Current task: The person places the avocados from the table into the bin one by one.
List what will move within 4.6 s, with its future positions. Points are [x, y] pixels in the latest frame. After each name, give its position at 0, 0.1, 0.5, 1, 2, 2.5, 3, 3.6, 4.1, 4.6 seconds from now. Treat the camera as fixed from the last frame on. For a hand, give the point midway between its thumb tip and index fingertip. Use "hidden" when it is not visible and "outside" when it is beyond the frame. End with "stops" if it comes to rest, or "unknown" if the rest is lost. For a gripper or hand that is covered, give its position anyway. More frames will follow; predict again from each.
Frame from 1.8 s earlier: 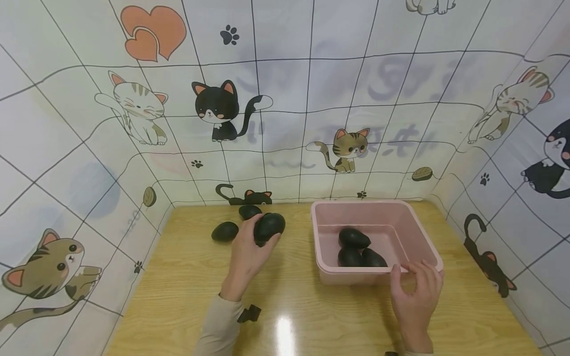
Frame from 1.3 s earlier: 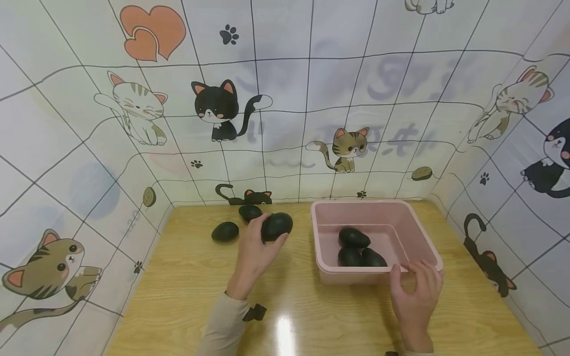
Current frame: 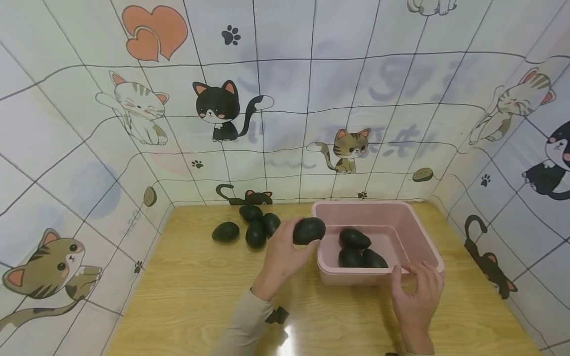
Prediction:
dark green avocado: [308, 231] [310, 230] [317, 229] [328, 235] [348, 258] stops
left hand: [314, 228] [315, 227] [322, 227] [333, 232] [336, 234] [326, 233] [313, 236] [305, 240] [294, 239] [285, 240]

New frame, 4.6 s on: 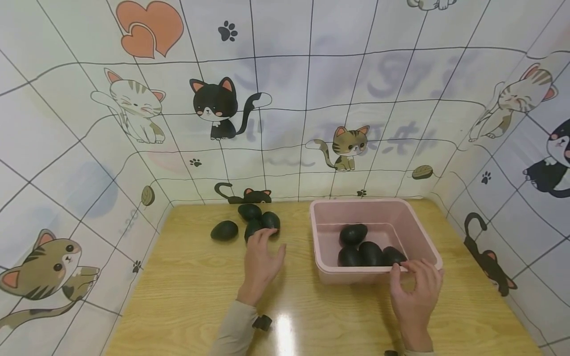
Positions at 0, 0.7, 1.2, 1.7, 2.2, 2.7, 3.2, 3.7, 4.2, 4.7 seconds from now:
left hand: [284, 239] [269, 237] [264, 234] [264, 232] [263, 233] [264, 234] [262, 234] [261, 233] [265, 234] [269, 232]

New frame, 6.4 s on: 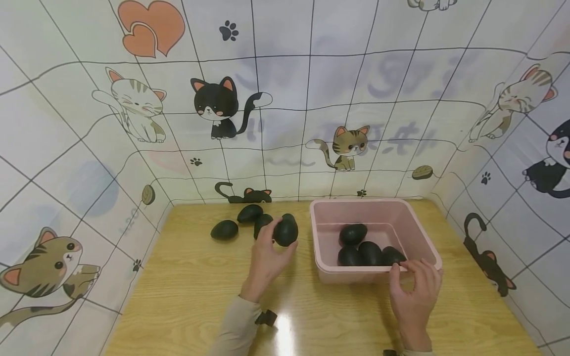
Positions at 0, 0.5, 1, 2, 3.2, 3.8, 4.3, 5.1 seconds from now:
dark green avocado: [285, 230] [296, 230] [304, 231] [329, 238] [330, 253] stops
left hand: [292, 231] [303, 231] [311, 231] [338, 240] [333, 236] [325, 236] [312, 234] [299, 233]

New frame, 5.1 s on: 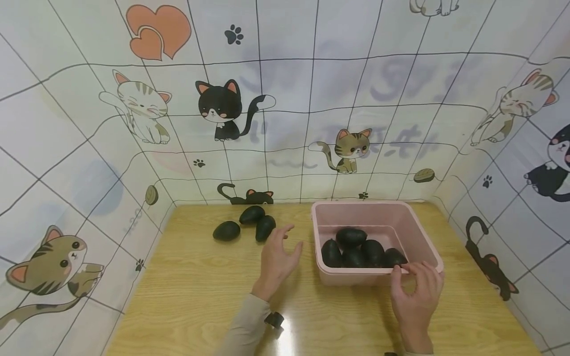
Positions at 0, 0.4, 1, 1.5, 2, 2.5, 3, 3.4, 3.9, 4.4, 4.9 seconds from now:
left hand: [301, 234] [293, 232] [282, 231] [277, 230] [272, 229] stops

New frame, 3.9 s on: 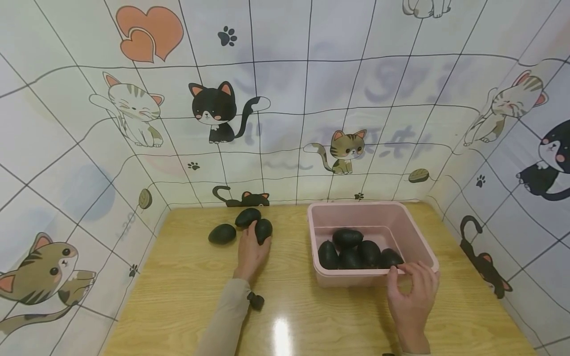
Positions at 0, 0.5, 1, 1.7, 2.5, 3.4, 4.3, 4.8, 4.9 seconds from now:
dark green avocado: [263, 230] [264, 232] [265, 233] [271, 232] [274, 231] [282, 230] [288, 234] [293, 234] [293, 234]
left hand: [266, 229] [266, 230] [268, 229] [273, 229] [279, 229] [286, 228] [293, 232] stops

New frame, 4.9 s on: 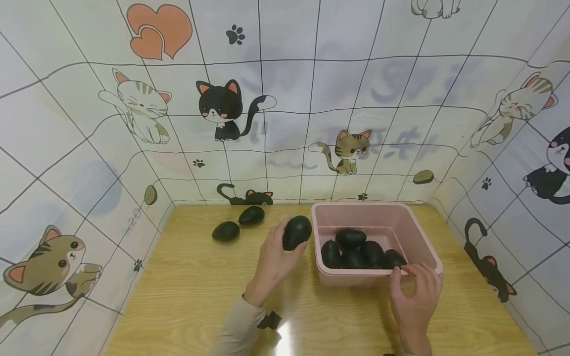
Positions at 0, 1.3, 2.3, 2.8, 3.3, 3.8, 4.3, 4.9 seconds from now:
dark green avocado: [297, 232] [316, 236] [330, 241] [336, 244] [330, 245] stops
left hand: [301, 230] [320, 233] [336, 239] [342, 241] [339, 240] [327, 239] [314, 237] [305, 239]

